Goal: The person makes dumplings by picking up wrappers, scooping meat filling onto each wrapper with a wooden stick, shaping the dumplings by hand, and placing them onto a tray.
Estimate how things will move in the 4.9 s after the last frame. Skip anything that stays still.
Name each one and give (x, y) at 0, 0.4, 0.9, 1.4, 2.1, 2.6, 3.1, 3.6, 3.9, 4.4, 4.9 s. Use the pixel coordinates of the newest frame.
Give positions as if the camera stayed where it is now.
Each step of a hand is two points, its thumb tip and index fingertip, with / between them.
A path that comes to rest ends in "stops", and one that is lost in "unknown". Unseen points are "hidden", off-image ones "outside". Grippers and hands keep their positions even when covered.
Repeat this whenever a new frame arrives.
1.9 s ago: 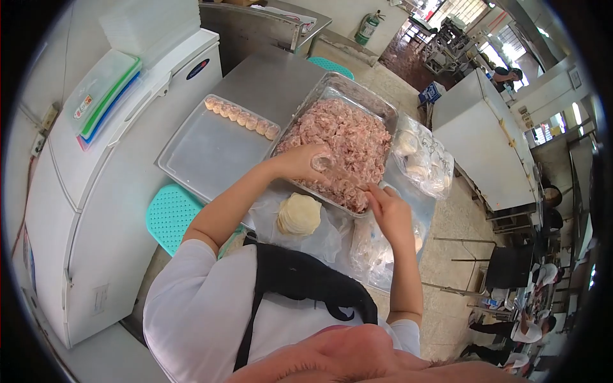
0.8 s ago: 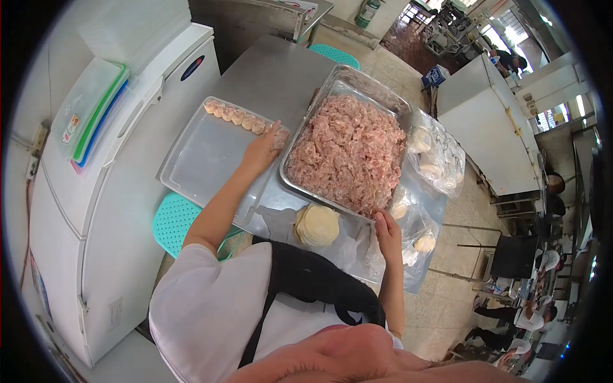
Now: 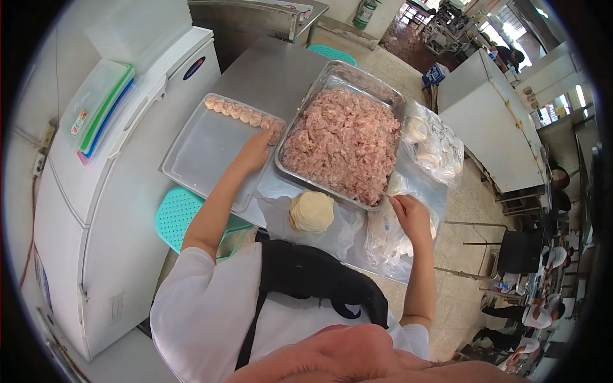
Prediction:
wooden stick: (379, 192) (383, 183) (367, 200) (378, 174) (349, 166) (374, 172) (377, 173) (379, 192) (364, 191) (321, 177) (341, 189)
dumpling wrapper / dumpling: hidden (318, 214) (315, 209) (342, 166) (326, 140) (342, 143) (336, 154) (344, 177) (331, 167) (271, 138) (251, 131)
left hand: (266, 144)/(275, 121) (320, 214)/(327, 206) (320, 197)/(321, 196) (332, 147)/(338, 143) (303, 114)/(330, 120) (349, 153)/(351, 125) (346, 170)/(343, 152) (356, 200)/(364, 170) (342, 186)/(342, 157) (274, 158)/(280, 134) (250, 135)/(248, 110)
right hand: (395, 197)/(397, 197) (400, 188)/(406, 191) (377, 203)/(383, 209) (383, 169)/(370, 181) (369, 184)/(370, 173) (385, 183)/(379, 180) (387, 190)/(385, 181) (392, 205)/(389, 197) (381, 204)/(384, 193) (332, 187)/(335, 180) (345, 202)/(345, 199)

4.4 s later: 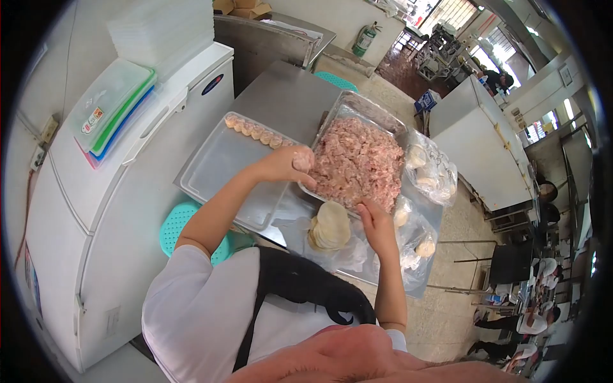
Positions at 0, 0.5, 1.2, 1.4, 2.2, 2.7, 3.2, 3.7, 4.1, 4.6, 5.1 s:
wooden stick: (349, 198) (362, 209) (352, 194) (372, 200) (351, 190) (357, 188) (363, 187) (357, 182) (362, 190) (368, 199) (347, 200)
dumpling wrapper / dumpling: (303, 161) (273, 153) (284, 156) stops
dumpling wrapper / dumpling: hidden (334, 222) (334, 222) (334, 222) (312, 200) (284, 198) (324, 177) (340, 168) (331, 165) (323, 159) (322, 154)
left hand: (309, 180)/(313, 158) (273, 157)/(272, 133) (278, 152)/(281, 134) (293, 167)/(295, 156) (311, 191)/(310, 186) (283, 187)/(284, 184) (325, 166)/(329, 168) (331, 145)/(344, 150) (338, 155)/(336, 157) (326, 143)/(327, 147) (323, 146)/(325, 140)
right hand: (359, 206)/(361, 201) (367, 220)/(365, 217) (370, 210)/(373, 206) (370, 196)/(376, 198) (359, 190)/(360, 196) (342, 190)/(344, 190) (365, 190)/(361, 198) (376, 200)/(376, 197) (361, 196)/(367, 200) (370, 196)/(372, 197) (357, 197)/(360, 206)

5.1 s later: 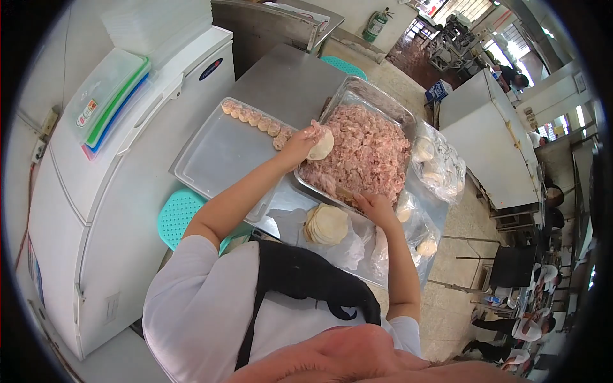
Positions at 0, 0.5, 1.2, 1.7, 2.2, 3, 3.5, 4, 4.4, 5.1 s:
wooden stick: (346, 194) (336, 194) (385, 185) (385, 195) (401, 186) (390, 199) (394, 202) (385, 204) (386, 213) (395, 202)
dumpling wrapper / dumpling: (321, 144) (322, 144) (358, 174) (365, 179) (386, 176) (373, 180) (367, 182) (381, 195) (371, 201) (369, 191)
left hand: (321, 136)/(325, 129) (322, 124)/(329, 130) (350, 138)/(360, 148) (348, 140)/(374, 148) (388, 182)/(385, 153) (377, 195)/(371, 177) (373, 193)/(371, 178) (380, 205)/(387, 158) (370, 212)/(376, 194) (374, 199)/(372, 181)
right hand: (356, 192)/(360, 200) (347, 194)/(351, 201) (394, 197)/(395, 189) (401, 210)/(402, 203) (416, 204)/(409, 204) (403, 211)/(402, 204) (403, 214)/(402, 202) (399, 217)/(392, 215) (399, 223)/(396, 213) (404, 216)/(400, 209)

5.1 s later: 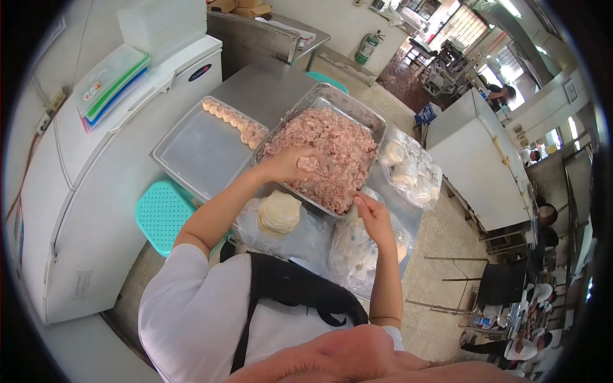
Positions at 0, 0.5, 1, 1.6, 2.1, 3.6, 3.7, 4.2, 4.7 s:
wooden stick: (344, 185) (315, 180) (277, 162) (289, 172) (306, 196) (335, 206) (343, 202) (308, 186) (313, 182)
dumpling wrapper / dumpling: (307, 164) (296, 158) (265, 146) (225, 128) (240, 130) stops
dumpling wrapper / dumpling: hidden hidden hidden (279, 208) (279, 208) (284, 209) (283, 207) (277, 190) (276, 197)
left hand: (317, 178)/(317, 161) (297, 171)/(298, 153) (264, 154)/(271, 142) (225, 135)/(229, 118) (239, 133)/(242, 108) (285, 191)/(284, 192) (283, 186)/(283, 187) (277, 177)/(278, 179) (274, 187)/(276, 186)
right hand: (353, 199)/(351, 194) (326, 190)/(329, 183) (291, 178)/(295, 172) (290, 182)/(295, 178) (309, 210)/(312, 206) (344, 206)/(352, 210) (350, 204)/(357, 208) (317, 184)/(325, 191) (290, 170)/(297, 175)

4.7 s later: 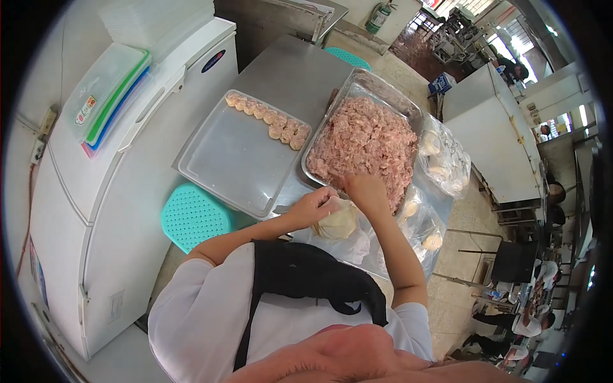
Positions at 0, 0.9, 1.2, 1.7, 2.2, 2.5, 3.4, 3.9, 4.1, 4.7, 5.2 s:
wooden stick: (373, 193) (385, 189) (384, 180) (369, 176) (396, 178) (393, 194) (403, 200) (399, 194) (368, 178) (372, 194) (363, 190)
dumpling wrapper / dumpling: (337, 211) (367, 175) (361, 163) (350, 157) (357, 149) (368, 170) (376, 181) (360, 169) (340, 158) (255, 125) (265, 126)
left hand: (337, 202)/(336, 199) (354, 141)/(374, 142) (355, 141)/(362, 139) (337, 128)/(355, 135) (358, 134)/(365, 130) (379, 184)/(391, 162) (386, 197)/(388, 181) (370, 183)/(369, 160) (352, 172)/(352, 153) (256, 130)/(253, 108) (268, 133)/(269, 107)
right hand: (347, 179)/(353, 182) (396, 200)/(397, 190) (395, 197)/(397, 188) (385, 193)/(386, 186) (401, 190)/(399, 181) (405, 205)/(398, 200) (412, 210)/(410, 200) (412, 204)/(413, 194) (385, 197)/(385, 186) (375, 209)/(377, 203) (379, 203)/(380, 204)

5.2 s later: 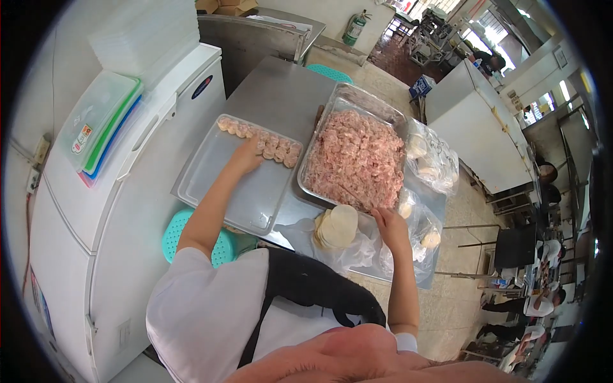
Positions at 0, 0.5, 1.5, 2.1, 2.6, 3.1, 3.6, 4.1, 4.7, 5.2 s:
wooden stick: (358, 198) (359, 191) hidden (353, 179) (368, 188) (394, 193) (390, 198) (400, 196) (397, 204) (364, 196)
dumpling wrapper / dumpling: (341, 224) (345, 223) (318, 201) (334, 168) (341, 163) (367, 171) (355, 182) (364, 185) (354, 186) (263, 157)
left hand: (261, 154)/(261, 129) (345, 239)/(349, 228) (320, 194)/(320, 188) (325, 149)/(332, 144) (321, 131)/(348, 141) (380, 176)/(377, 155) (368, 197)/(371, 182) (381, 200)/(380, 175) (372, 203)/(367, 181) (269, 173)/(268, 152)
right hand: (375, 209)/(376, 209) (368, 192)/(375, 194) (351, 191)/(358, 195) (358, 184)/(349, 185) (383, 200)/(383, 192) (404, 200)/(397, 197) (401, 208)/(397, 198) (411, 209)/(407, 200) (409, 212)/(409, 202) (369, 209)/(368, 200)

